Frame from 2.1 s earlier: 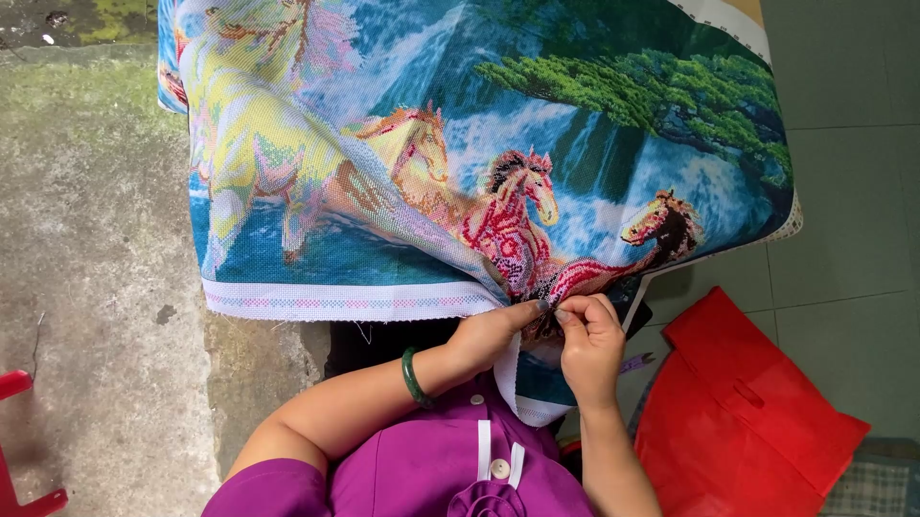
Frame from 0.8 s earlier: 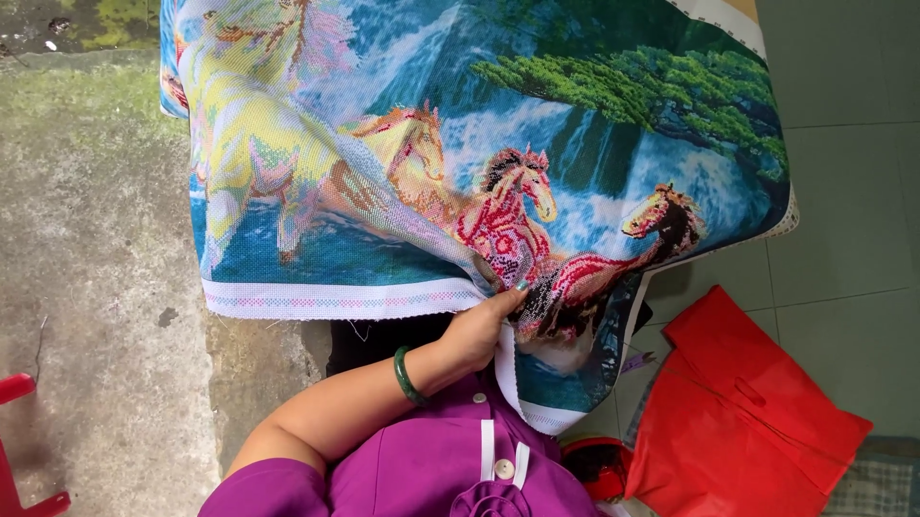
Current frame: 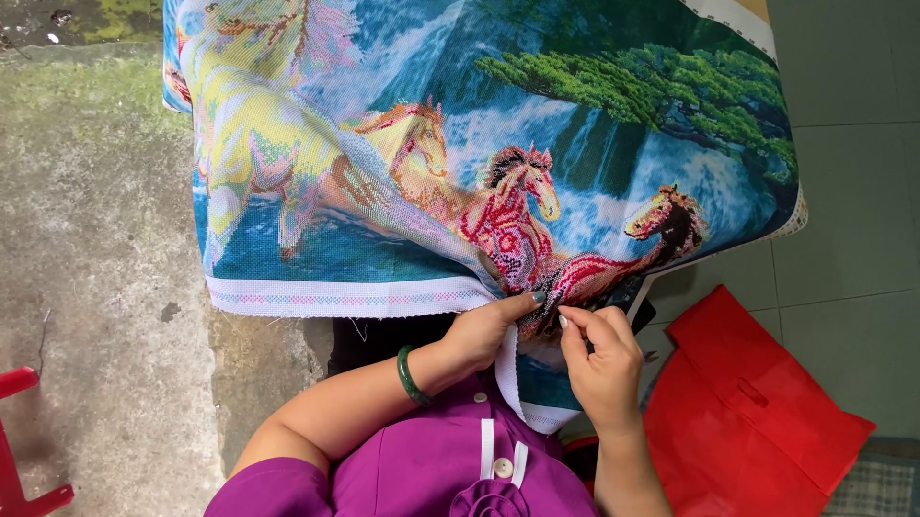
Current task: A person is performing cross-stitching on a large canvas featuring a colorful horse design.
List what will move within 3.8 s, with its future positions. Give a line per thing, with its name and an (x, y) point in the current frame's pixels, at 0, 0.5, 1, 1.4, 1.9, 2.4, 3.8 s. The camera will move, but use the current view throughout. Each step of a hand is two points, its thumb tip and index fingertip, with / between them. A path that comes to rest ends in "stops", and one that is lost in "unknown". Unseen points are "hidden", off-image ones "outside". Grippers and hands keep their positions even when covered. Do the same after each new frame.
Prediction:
sewing needle with thread: (556, 307) (555, 307) (552, 310) (548, 309) (700, 442) hidden (554, 310)
left hand: (538, 299)/(547, 290) (541, 301)/(555, 294) (562, 307)/(541, 306) (566, 300)/(551, 299) (527, 286)/(538, 271) (531, 286)/(542, 273) (586, 296)/(550, 295)
right hand: (568, 321)/(562, 307) (568, 320)/(563, 306) (562, 304)/(560, 310) (552, 304)/(569, 287) (657, 468)/(660, 446) (897, 469)/(884, 446) (568, 310)/(563, 308)

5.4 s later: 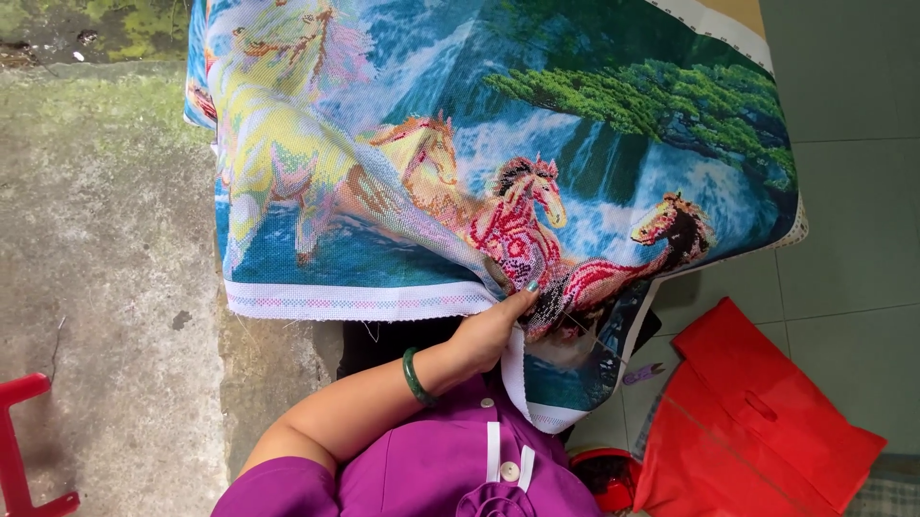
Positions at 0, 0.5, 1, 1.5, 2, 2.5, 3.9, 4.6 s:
sewing needle with thread: hidden (574, 348) (561, 315) (560, 312) (561, 313) (556, 314) (559, 314) (549, 301)
left hand: (557, 280)/(538, 284) (549, 307)/(557, 301) (548, 305)/(553, 301) (548, 309)/(556, 305) (563, 312)/(540, 312) (561, 310)/(545, 312) (574, 307)/(556, 312) (566, 292)/(540, 301)

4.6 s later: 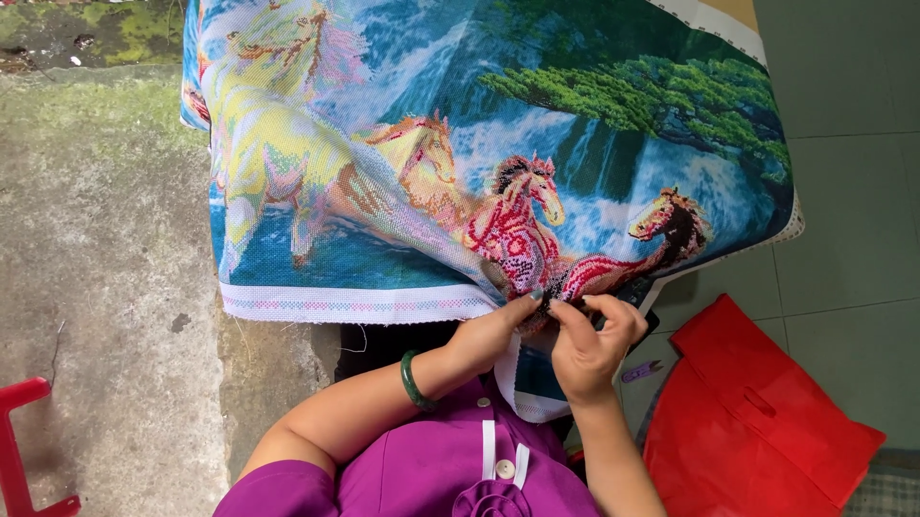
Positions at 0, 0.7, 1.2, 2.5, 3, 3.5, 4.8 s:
sewing needle with thread: (548, 300) (597, 333) (633, 357) (557, 310) (558, 313) (553, 309) hidden
left hand: (565, 291)/(539, 300) (551, 289)/(525, 293) (545, 305)/(553, 294) (546, 306)/(557, 305) (561, 308)/(549, 309) (559, 305)/(545, 308) (550, 287)/(539, 288)

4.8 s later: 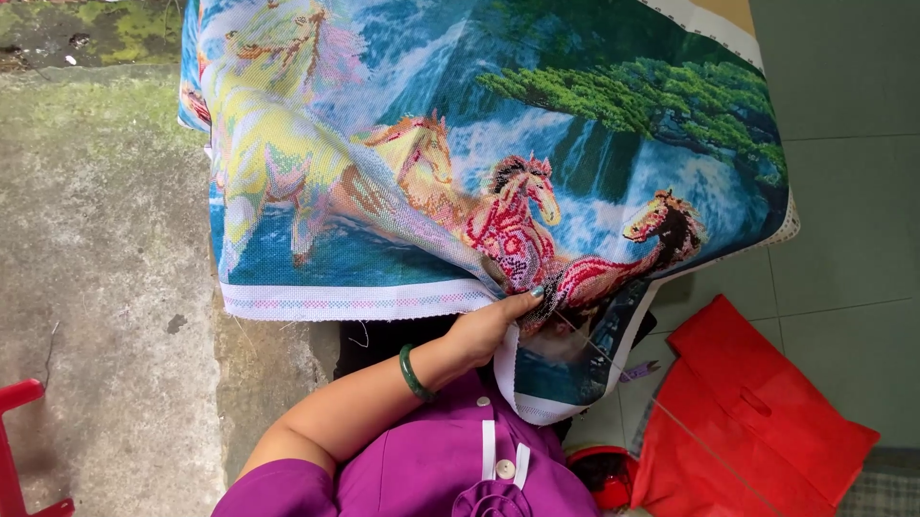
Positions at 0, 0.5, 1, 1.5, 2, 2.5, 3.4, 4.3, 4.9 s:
left hand: (550, 286)/(538, 288) (560, 291)/(537, 295) (552, 290)/(531, 291) (530, 295)/(539, 287) (531, 294)/(542, 292) (530, 295)/(537, 298) (536, 293)/(533, 314) (575, 307)/(553, 306) (581, 306)/(548, 303)

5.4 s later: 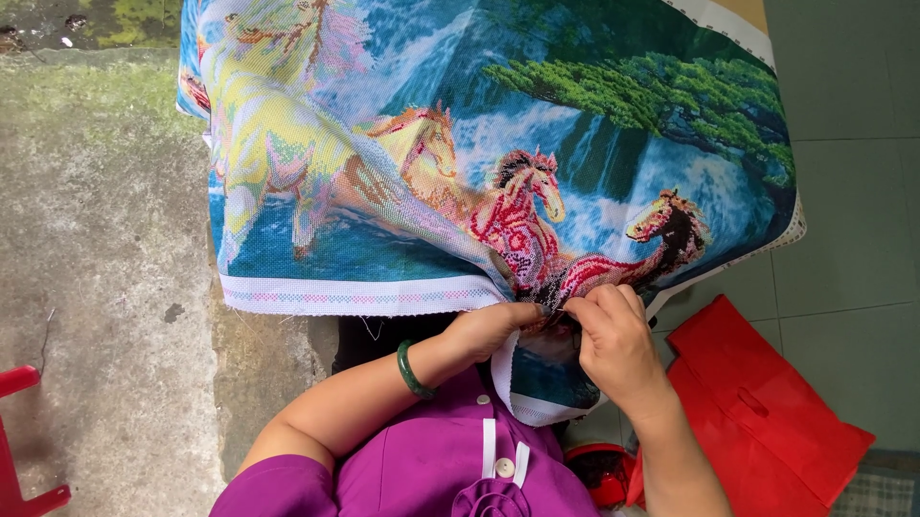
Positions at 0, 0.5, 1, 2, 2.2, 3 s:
left hand: (586, 311)/(552, 302) (579, 315)/(553, 308) (579, 314)/(551, 305) (573, 311)/(548, 303) (562, 311)/(549, 306) (571, 308)/(557, 305)

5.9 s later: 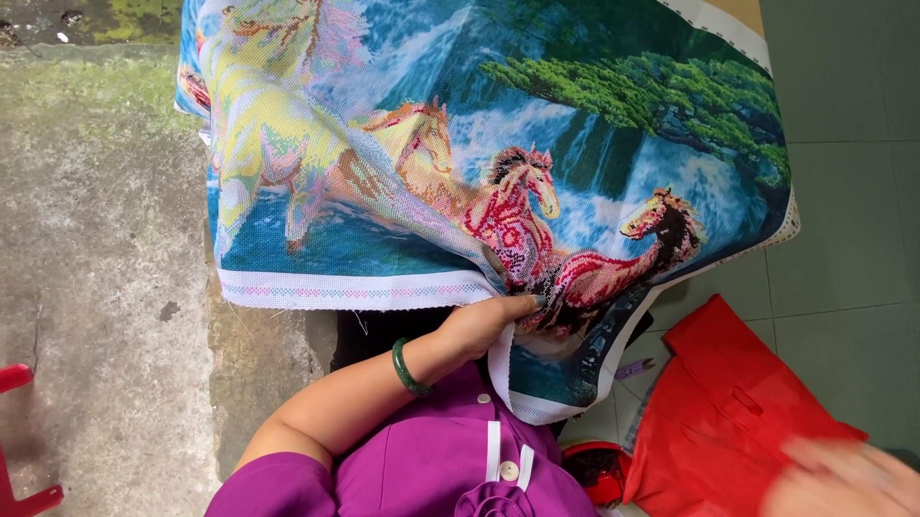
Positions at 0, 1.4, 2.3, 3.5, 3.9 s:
left hand: (564, 299)/(547, 293) (538, 303)/(545, 307) (558, 304)/(543, 302) (531, 300)/(535, 289) (531, 298)/(537, 290)

